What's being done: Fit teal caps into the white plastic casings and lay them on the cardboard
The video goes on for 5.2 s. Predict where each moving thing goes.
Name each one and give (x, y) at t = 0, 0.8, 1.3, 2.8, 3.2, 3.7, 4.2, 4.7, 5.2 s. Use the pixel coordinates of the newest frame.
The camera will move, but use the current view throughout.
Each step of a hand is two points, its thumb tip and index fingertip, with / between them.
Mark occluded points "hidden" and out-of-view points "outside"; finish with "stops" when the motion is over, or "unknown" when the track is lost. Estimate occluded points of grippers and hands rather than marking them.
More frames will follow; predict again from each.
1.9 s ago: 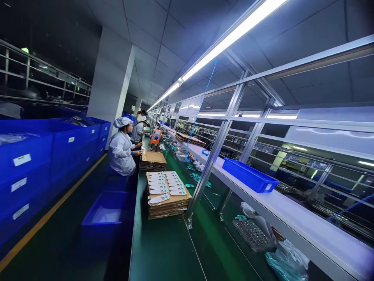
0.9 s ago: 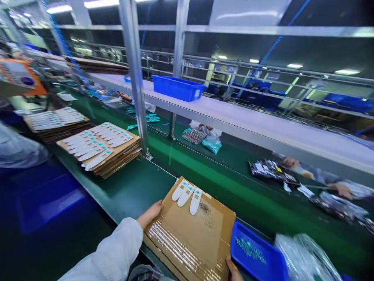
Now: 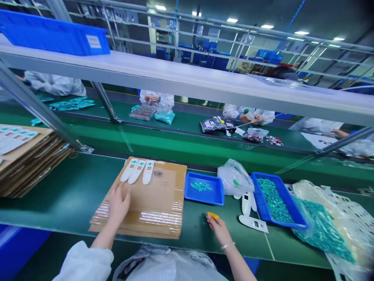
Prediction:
yellow hand tool: (213, 216) (277, 206) (280, 201) (286, 221) (285, 220) (279, 223) (276, 223) (281, 218) (271, 213)
white plastic casing: (254, 224) (258, 227) (251, 234) (287, 242) (280, 240) (277, 243) (275, 239) (266, 222) (257, 216)
small teal cap: hidden hidden hidden (274, 217) (273, 217) (270, 218) (265, 217) (265, 215) (257, 212)
left hand: (129, 189)/(124, 182) (268, 244)/(271, 233) (259, 240)/(245, 217) (287, 224)/(282, 222) (281, 226)/(279, 224) (277, 229)/(278, 227) (276, 221)/(270, 221) (269, 219)/(261, 208) (258, 214)/(252, 202)
right hand: (208, 216)/(206, 216) (275, 208)/(274, 209) (275, 202)/(273, 203) (282, 222)/(277, 218) (281, 221)/(277, 219) (279, 224)/(273, 221) (279, 228)/(268, 219) (274, 221)/(264, 215) (263, 216)/(256, 213)

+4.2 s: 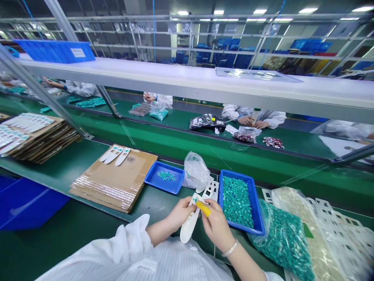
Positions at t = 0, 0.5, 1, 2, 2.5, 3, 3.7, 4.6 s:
yellow hand tool: (203, 208) (204, 202) (195, 195) (204, 198) (248, 201) (239, 196) (246, 198) (228, 205)
white plastic casing: (191, 219) (190, 205) (186, 200) (126, 157) (129, 159) stops
white plastic casing: (208, 191) (208, 191) (208, 191) (208, 191) (207, 195) (211, 199) (219, 213) (207, 213)
small teal cap: (195, 201) (193, 200) (188, 197) (134, 154) stops
small teal cap: hidden hidden hidden hidden hidden hidden (243, 199) (216, 197)
left hand: (200, 205)/(199, 205) (190, 200)/(194, 192) (180, 194)/(186, 186) (133, 151)/(130, 150) (206, 196)/(208, 195) (209, 205)/(207, 191) (231, 209)/(224, 198) (220, 198)/(221, 200)
right hand: (205, 213)/(196, 203) (193, 202)/(192, 198) (184, 196)/(184, 194) (197, 197)/(199, 196) (245, 202)/(244, 201) (239, 200)/(238, 201) (244, 199)/(239, 196) (223, 207)/(218, 200)

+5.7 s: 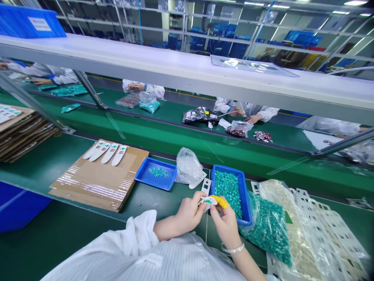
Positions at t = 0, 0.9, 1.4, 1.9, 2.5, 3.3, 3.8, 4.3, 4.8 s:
yellow hand tool: (220, 201) (230, 195) (234, 193) (232, 192) (228, 191) (231, 190) (220, 197) (215, 198) (218, 200)
white plastic casing: (205, 203) (117, 153) (124, 160) stops
white plastic casing: (206, 187) (206, 187) (206, 187) (206, 190) (196, 202) (193, 202) (201, 206) (199, 215) (201, 213)
small teal cap: (208, 201) (122, 148) (125, 150) (129, 153) stops
left hand: (206, 203)/(206, 197) (129, 150)/(128, 149) (148, 155)/(147, 151) (206, 195)/(212, 188) (198, 204)/(193, 183) (197, 200)/(196, 189) (202, 203)/(205, 198) (205, 212)/(208, 199) (210, 207)/(208, 205)

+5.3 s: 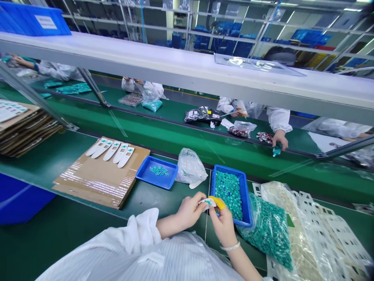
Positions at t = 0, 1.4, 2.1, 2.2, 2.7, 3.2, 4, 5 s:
yellow hand tool: (217, 202) hidden (231, 195) (225, 192) (230, 199) (230, 200) (217, 202) (220, 200)
white plastic casing: (205, 205) (133, 156) (133, 162) stops
white plastic casing: (198, 182) (198, 182) (198, 182) (198, 182) (199, 204) (203, 207) (198, 213) (198, 212)
small teal cap: (209, 202) (137, 152) stops
small teal cap: hidden hidden hidden hidden hidden (221, 199) (208, 199) (206, 201)
left hand: (207, 204)/(206, 202) (135, 152)/(132, 149) (188, 200)/(192, 200) (194, 198)/(198, 195) (197, 207)/(203, 201) (204, 205)/(207, 189) (206, 206)/(213, 202) (209, 204)/(213, 202)

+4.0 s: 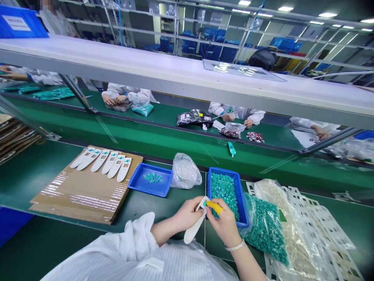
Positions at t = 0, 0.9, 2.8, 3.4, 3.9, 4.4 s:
yellow hand tool: (214, 206) (216, 204) hidden (208, 202) (231, 225) (258, 223)
white plastic casing: (196, 221) (196, 220) (130, 167) (123, 166) hidden hidden
small teal cap: (205, 204) (203, 206) (135, 159) hidden hidden hidden
left hand: (203, 212)/(210, 206) (206, 209)/(210, 206) (133, 161)/(124, 156) (133, 161)/(125, 156) (179, 197)/(182, 191) (190, 202)/(192, 200)

